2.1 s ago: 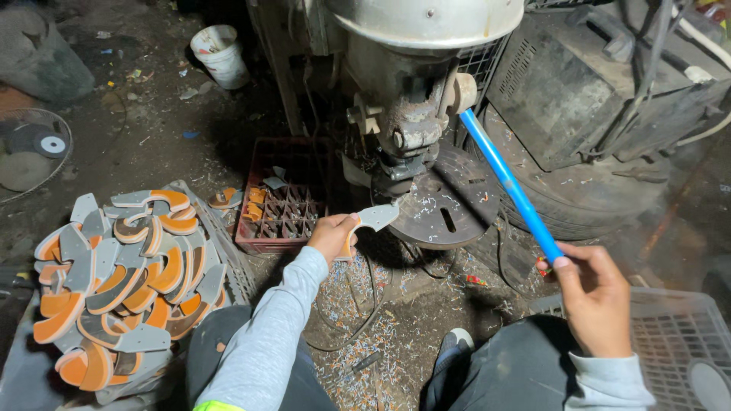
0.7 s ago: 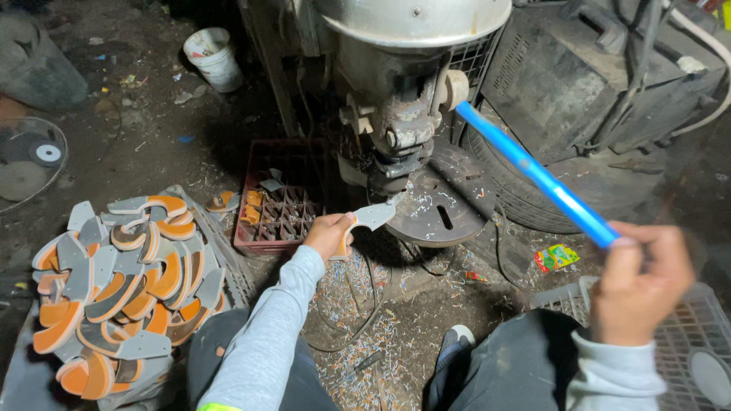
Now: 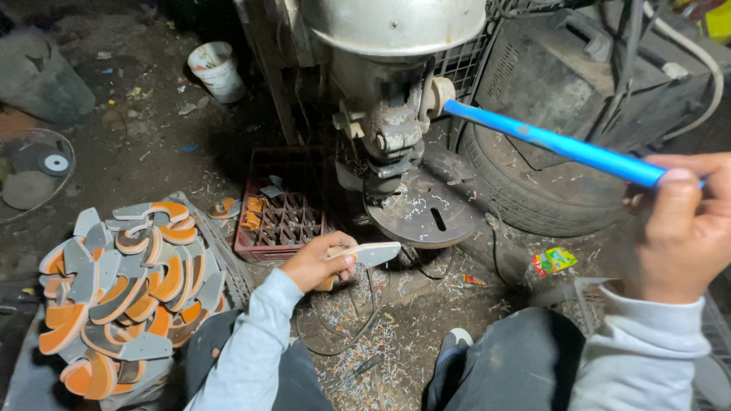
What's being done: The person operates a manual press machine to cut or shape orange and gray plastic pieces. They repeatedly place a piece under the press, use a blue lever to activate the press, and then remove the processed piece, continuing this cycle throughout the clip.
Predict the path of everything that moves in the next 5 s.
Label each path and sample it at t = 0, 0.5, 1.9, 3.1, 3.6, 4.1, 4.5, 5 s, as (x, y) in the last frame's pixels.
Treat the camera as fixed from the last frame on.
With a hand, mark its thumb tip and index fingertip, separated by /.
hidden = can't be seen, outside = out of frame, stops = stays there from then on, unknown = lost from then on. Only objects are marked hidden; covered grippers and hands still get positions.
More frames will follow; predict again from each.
blue press lever: (560, 144) (491, 173) (521, 147) (554, 42) (453, 25) (460, 54) stops
curved orange and gray piece: (356, 255) (372, 302) hidden hidden hidden hidden hidden hidden
curved orange and gray piece: hidden hidden (145, 256) (423, 227) (418, 218) stops
gray crate of orange and gray pieces: (139, 297) (139, 297) (139, 297) (139, 297) (139, 297) (139, 297) (129, 300) (180, 296)
left hand: (353, 259)/(357, 253) (388, 308)/(380, 311) (174, 282)/(161, 271) (421, 251)/(414, 235) (397, 253)/(388, 236) outside (42, 297)/(75, 300) (108, 323)/(128, 316)
right hand: (676, 170)/(659, 182) (544, 241)/(537, 231) (622, 193)/(601, 186) outside/(680, 2) (568, 86)/(554, 106) (232, 315)/(245, 306) (231, 304)/(241, 281) (286, 294)/(284, 281)

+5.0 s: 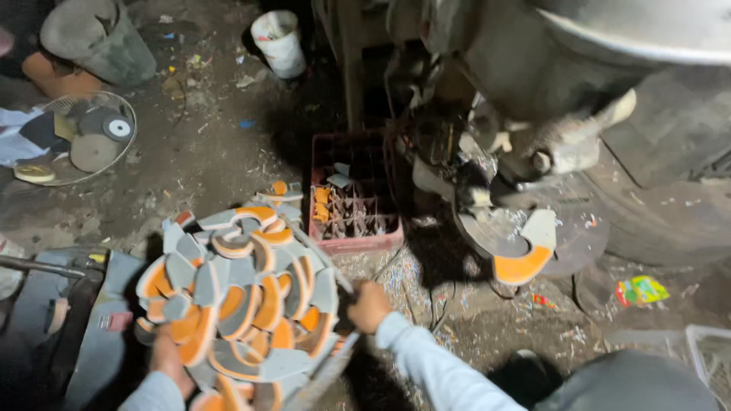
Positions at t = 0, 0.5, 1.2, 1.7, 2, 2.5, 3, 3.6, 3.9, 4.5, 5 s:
blue press lever: (701, 71) (701, 71) (701, 71) (701, 71) (701, 71) outside outside outside outside outside outside
curved orange and gray piece: (533, 253) (533, 253) (533, 253) (533, 253) (539, 260) (482, 283) (454, 258) (448, 250) stops
gray crate of orange and gray pieces: (246, 308) (352, 344) (436, 399) (469, 402) (469, 372) stops
left hand: (167, 327)/(185, 320) (310, 374)/(302, 353) outside outside (531, 300)/(529, 267) (456, 306)/(466, 283) (445, 280)/(442, 258) (442, 268)/(437, 246) stops
right hand: (350, 310)/(347, 295) (466, 326)/(456, 317) (509, 312)/(500, 301) (548, 285)/(554, 285) (682, 175)/(659, 169) outside outside outside outside outside outside

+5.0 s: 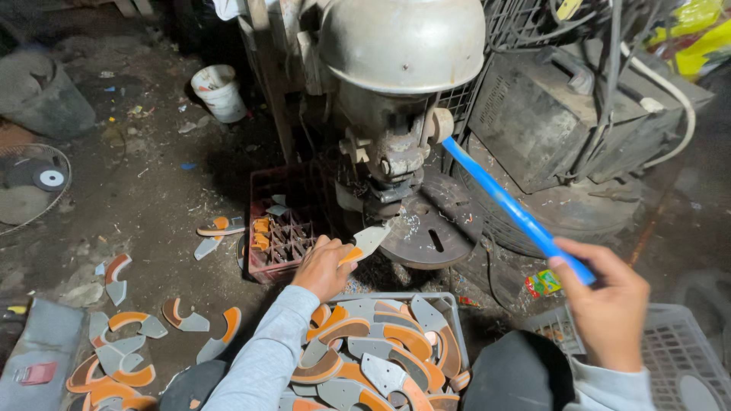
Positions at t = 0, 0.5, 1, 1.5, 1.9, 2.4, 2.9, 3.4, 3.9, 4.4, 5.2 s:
blue press lever: (517, 210) (495, 214) (533, 199) (539, 190) (497, 205) (553, 179) (524, 204) (513, 210) (482, 207) (499, 209) (537, 189)
curved orange and gray piece: (361, 249) (361, 246) (361, 245) (359, 245) (360, 246) (375, 240) (381, 241) (381, 241) (382, 241) (383, 240) (376, 235)
left hand: (352, 265)/(352, 247) (353, 262)/(354, 244) (353, 264)/(353, 246) (353, 263)/(353, 244) (353, 261)/(354, 242) (368, 257)/(369, 240) (372, 258)/(373, 241) (370, 257)/(374, 239) (371, 256)/(375, 239) (371, 256)/(374, 239) (367, 251)/(366, 235)
right hand: (553, 256)/(559, 238) (522, 264)/(527, 249) (581, 237)/(582, 228) (602, 242)/(603, 230) (539, 260)/(542, 246) (629, 201)/(623, 189) (584, 252)/(586, 242) (565, 261)/(569, 243) (520, 268)/(521, 255) (548, 262)/(547, 251) (626, 224)/(617, 213)

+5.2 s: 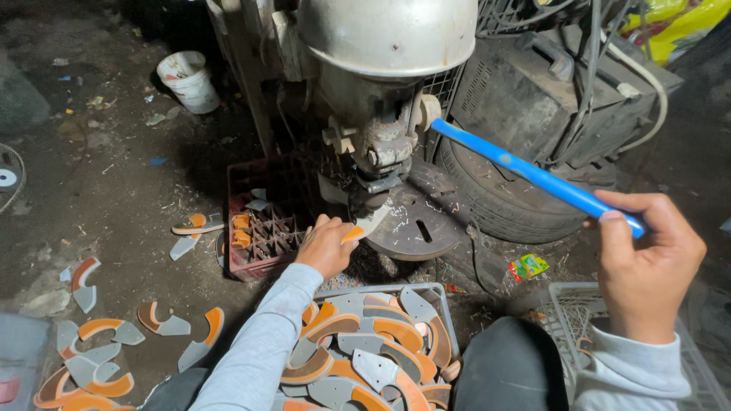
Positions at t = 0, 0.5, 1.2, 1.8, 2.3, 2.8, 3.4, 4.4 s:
blue press lever: (536, 176) (498, 198) (477, 196) (511, 194) (531, 179) (476, 196) (558, 130) (536, 172)
curved orange and gray piece: (362, 228) (362, 227) (363, 229) (362, 229) (361, 226) (362, 227) (361, 248) (339, 235)
left hand: (354, 245)/(352, 229) (353, 244)/(353, 228) (353, 245)/(353, 229) (352, 245)/(354, 228) (352, 245)/(352, 230) (353, 245)/(353, 228) (357, 247)/(363, 255) (333, 233)/(341, 234)
right hand: (613, 209)/(604, 199) (542, 256)/(544, 242) (521, 254)/(523, 244) (568, 244)/(563, 239) (599, 224)/(593, 215) (514, 257)/(515, 247) (651, 125)/(632, 131) (611, 204)/(606, 196)

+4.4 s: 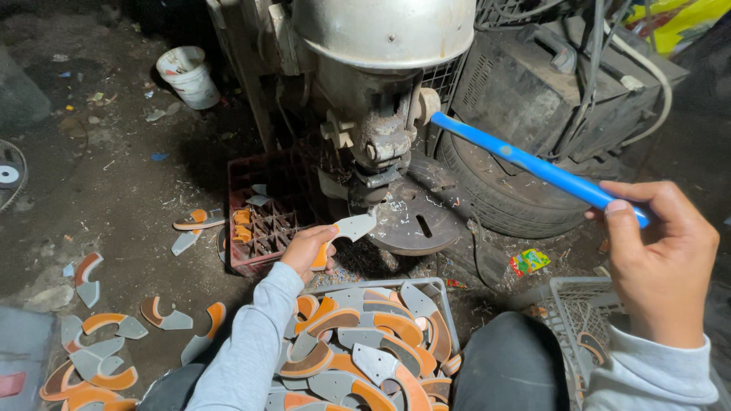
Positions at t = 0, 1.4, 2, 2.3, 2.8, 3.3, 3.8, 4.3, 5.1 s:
blue press lever: (537, 168) (536, 178) (499, 194) (484, 194) (539, 172) (521, 187) (526, 180) (507, 195) (541, 171)
curved orange and gray piece: (339, 232) (361, 226) (363, 225) (363, 225) (362, 225) stops
left hand: (333, 230)/(341, 231) (356, 224)/(360, 235) (356, 223)/(361, 235) (356, 222)/(361, 236) (356, 223)/(361, 235) (354, 223)/(358, 235) (350, 219)/(354, 230) stops
right hand: (613, 200)/(607, 191) (606, 212)/(603, 210) (550, 256)/(551, 243) (526, 258)/(528, 247) (616, 211)/(614, 209) (583, 233)/(581, 231) (600, 222)/(594, 222) (563, 253)/(565, 244) (629, 208)/(620, 209)

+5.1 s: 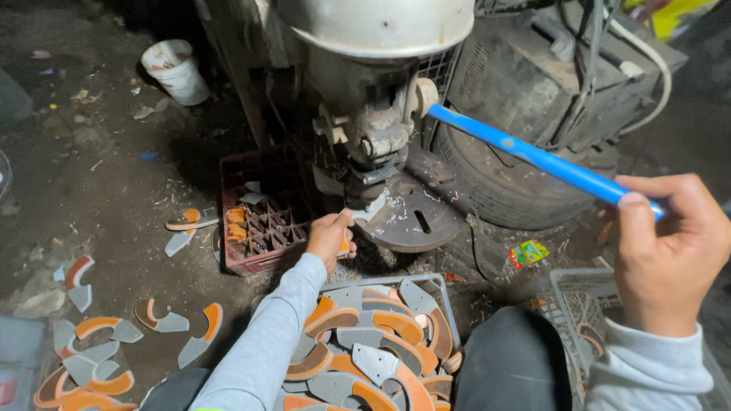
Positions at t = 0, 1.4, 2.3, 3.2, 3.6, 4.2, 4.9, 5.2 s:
blue press lever: (545, 161) (481, 185) (571, 115) (533, 167) (534, 168) (535, 171) (522, 160) (529, 157)
curved orange and gray piece: (356, 215) (358, 213) (415, 330) (469, 393) (456, 388) (410, 357) outside outside
left hand: (349, 208)/(352, 223) (349, 209)/(353, 220) (394, 311)/(392, 301) (374, 302)/(408, 369) (355, 297)/(420, 342) (363, 344)/(380, 336) (476, 323)/(477, 321) (320, 312)/(309, 294)
right hand: (635, 198)/(626, 199) (525, 251)/(526, 240) (666, 113)/(657, 123) (601, 207)/(597, 209) (602, 211)/(596, 211) (600, 214)/(598, 205) (591, 199)/(587, 191) (598, 197)/(596, 189)

